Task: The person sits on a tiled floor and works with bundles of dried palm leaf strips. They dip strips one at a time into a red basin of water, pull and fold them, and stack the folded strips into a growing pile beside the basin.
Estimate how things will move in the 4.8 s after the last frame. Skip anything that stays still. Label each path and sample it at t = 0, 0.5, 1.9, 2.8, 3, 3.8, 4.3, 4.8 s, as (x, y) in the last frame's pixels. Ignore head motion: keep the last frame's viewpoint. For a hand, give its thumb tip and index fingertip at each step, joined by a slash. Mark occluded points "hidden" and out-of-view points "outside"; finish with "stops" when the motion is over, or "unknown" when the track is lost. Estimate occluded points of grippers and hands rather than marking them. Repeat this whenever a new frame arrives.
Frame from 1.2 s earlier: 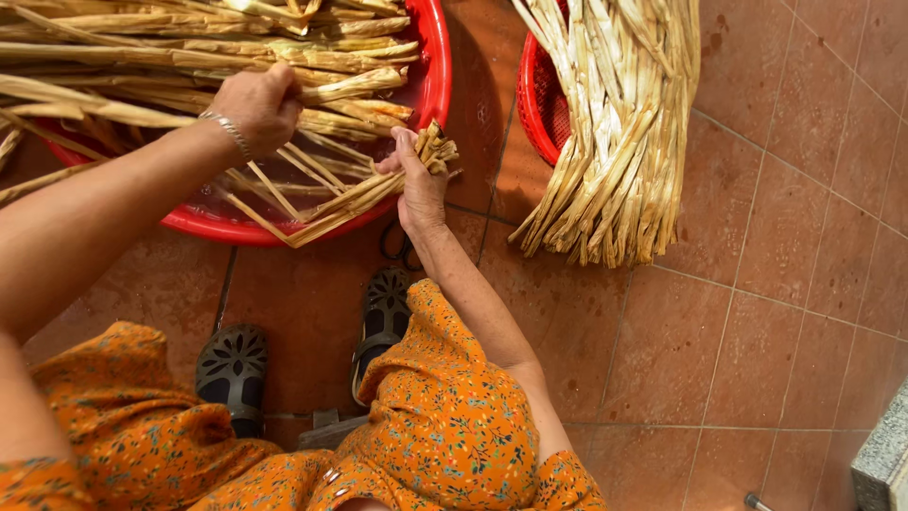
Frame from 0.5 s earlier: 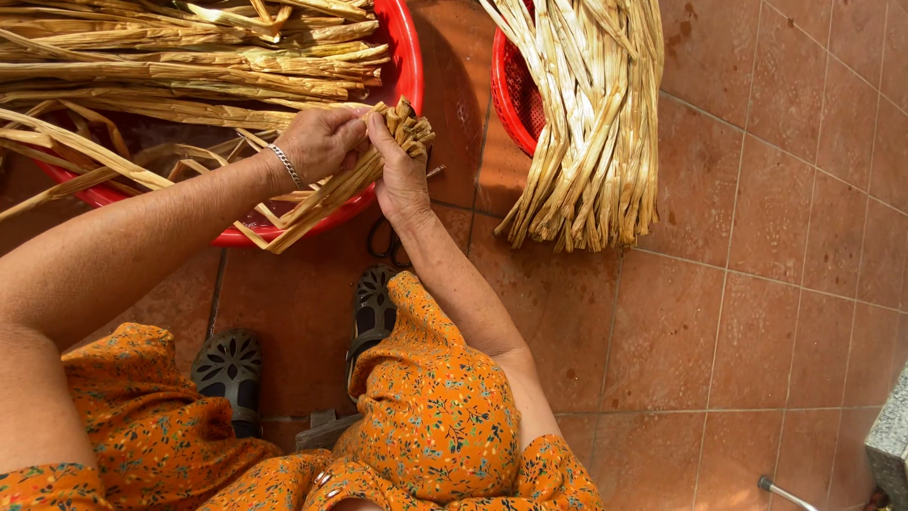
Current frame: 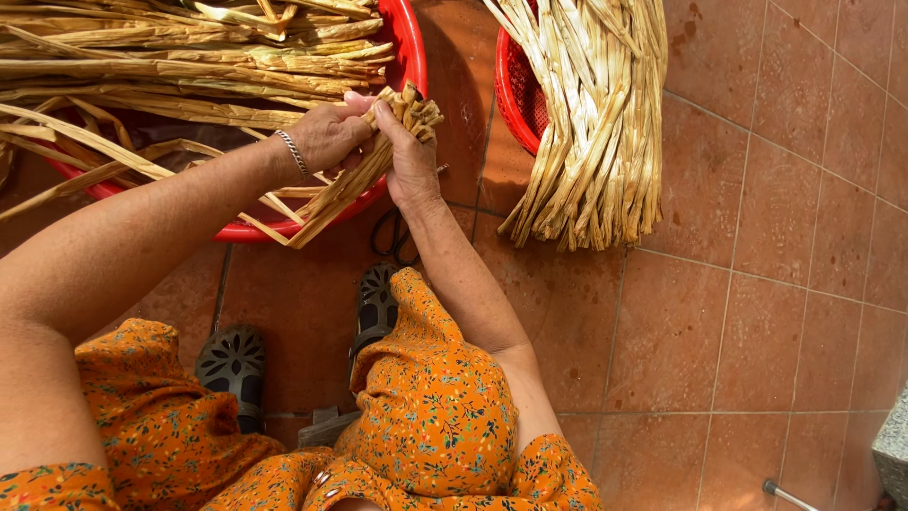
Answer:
bundle of dried palm leaf strips: (348, 185) (367, 164) (402, 140) (259, 191) (283, 195) (316, 130) (322, 109) (324, 132)
left hand: (374, 119)/(375, 143) (362, 138)/(360, 169) (223, 183)/(224, 108) (219, 210)/(235, 153) (215, 223)/(224, 174) (388, 88)/outside (390, 35)/(387, 30) (404, 21)/(383, 13)
right hand: (383, 98)/(372, 93) (430, 77)/(428, 74) (647, 105)/(643, 107) (298, 171)/(275, 168) (308, 181)/(292, 181) outside outside outside

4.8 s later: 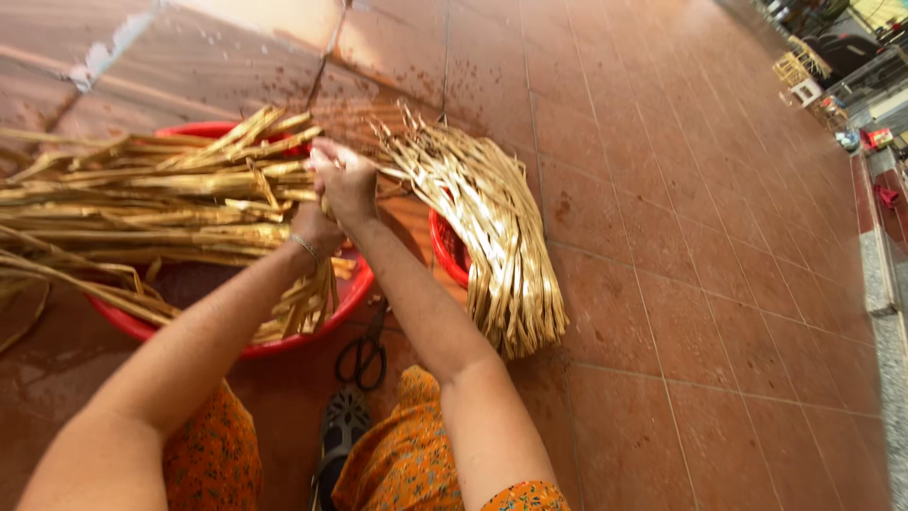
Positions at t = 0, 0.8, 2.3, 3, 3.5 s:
bundle of dried palm leaf strips: (315, 277) (287, 290) (238, 279) (248, 209) (231, 242)
left hand: (368, 215)/(355, 212) (347, 220)/(332, 229) (306, 260)/(303, 240) (275, 187)/(279, 163) (284, 192)/(276, 192)
right hand: (305, 131)/(304, 117) (280, 125)/(278, 164) (282, 189)/(314, 194) (314, 232)/(319, 225) (284, 214)/(300, 177)

